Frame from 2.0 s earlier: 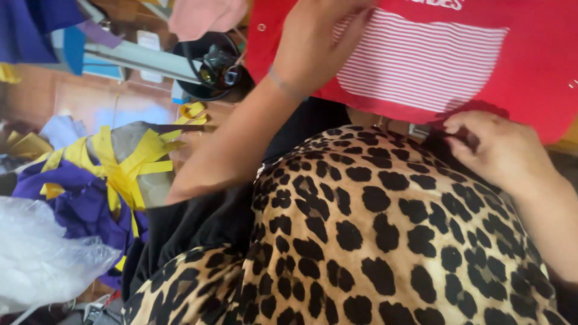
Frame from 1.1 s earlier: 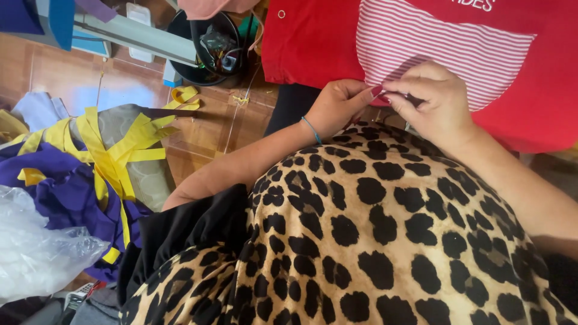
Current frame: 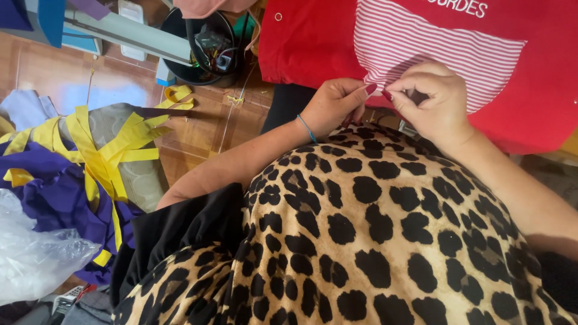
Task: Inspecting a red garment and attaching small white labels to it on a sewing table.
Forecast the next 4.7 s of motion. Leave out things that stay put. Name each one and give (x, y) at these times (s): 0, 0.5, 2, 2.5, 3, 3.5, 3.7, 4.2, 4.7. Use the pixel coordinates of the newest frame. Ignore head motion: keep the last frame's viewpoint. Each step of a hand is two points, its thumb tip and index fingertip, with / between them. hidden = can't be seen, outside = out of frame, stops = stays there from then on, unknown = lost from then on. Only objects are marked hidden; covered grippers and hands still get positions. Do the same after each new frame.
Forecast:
left hand: (370, 88)/(361, 114) (371, 86)/(359, 113) (380, 84)/(382, 88) (379, 82)/(385, 87) (374, 77)/(372, 94) (375, 78)/(372, 95) (375, 79)/(371, 94) (342, 85)/(345, 83) (380, 74)/(373, 87)
right hand: (388, 88)/(388, 88) (399, 86)/(398, 89) (397, 88)/(393, 71) (391, 93)/(394, 85) stops

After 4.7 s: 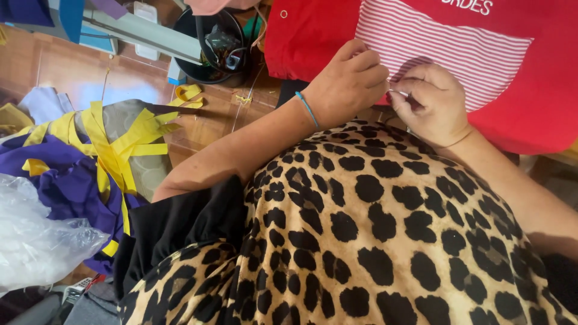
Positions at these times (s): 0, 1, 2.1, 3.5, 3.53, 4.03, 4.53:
red garment with striped pocket: (443, 51) (448, 36) (461, 12) stops
left hand: (381, 74)/(374, 87) (385, 81)/(341, 89) (367, 38)/(340, 30) (307, 49)/(297, 70) (319, 40)/(308, 55) (387, 3)/outside outside
right hand: (390, 90)/(395, 86) (385, 96)/(392, 77) (373, 63)/outside (367, 57)/outside (367, 57)/outside (370, 54)/outside (455, 50)/outside

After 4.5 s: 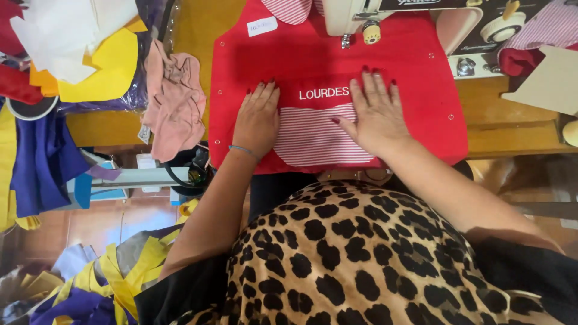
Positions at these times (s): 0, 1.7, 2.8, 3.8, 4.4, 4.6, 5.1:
red garment with striped pocket: (332, 95) (330, 102) (331, 94) (331, 99) (327, 111) (329, 109) (332, 108)
left hand: (276, 109)/(279, 87) (272, 76)/(260, 77) (275, 79)/(265, 80) (293, 37)/(278, 14) (288, 37)/(284, 40) (290, 39)/(282, 25) (321, 106)/(320, 78)
right hand: (336, 123)/(348, 84) (386, 62)/(398, 69) (385, 70)/(392, 54) (355, 38)/(363, 39) (363, 50)/(362, 23) (362, 50)/(365, 21) (348, 98)/(348, 70)

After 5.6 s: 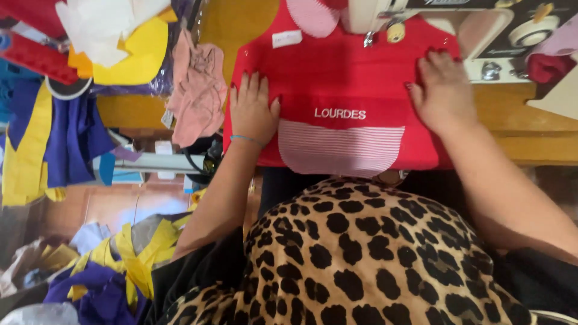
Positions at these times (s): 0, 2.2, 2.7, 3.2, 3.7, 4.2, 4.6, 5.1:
red garment with striped pocket: (341, 108) (343, 99) (344, 106) (342, 78) (339, 81) stops
left hand: (280, 101)/(268, 77) (306, 84)/(301, 78) (322, 115)/(320, 81) (309, 86)/(316, 65) (302, 114)/(309, 109) (295, 102)/(296, 105) (297, 110)/(302, 107) (312, 133)/(316, 110)
right hand: (405, 88)/(415, 62) (387, 81)/(392, 88) (360, 120)/(364, 79) (372, 96)/(368, 66) (375, 110)/(367, 104) (381, 96)/(374, 94) (381, 109)/(371, 107) (348, 145)/(339, 108)

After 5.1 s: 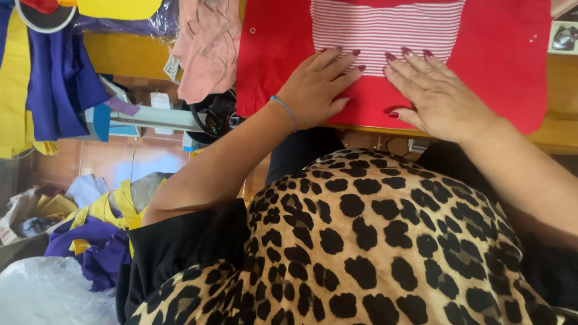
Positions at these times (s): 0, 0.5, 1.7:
left hand: (348, 99)/(358, 72) (363, 76)/(362, 69) (320, 97)/(332, 82)
right hand: (391, 117)/(385, 70) (397, 109)/(389, 68) (378, 72)/(370, 70)

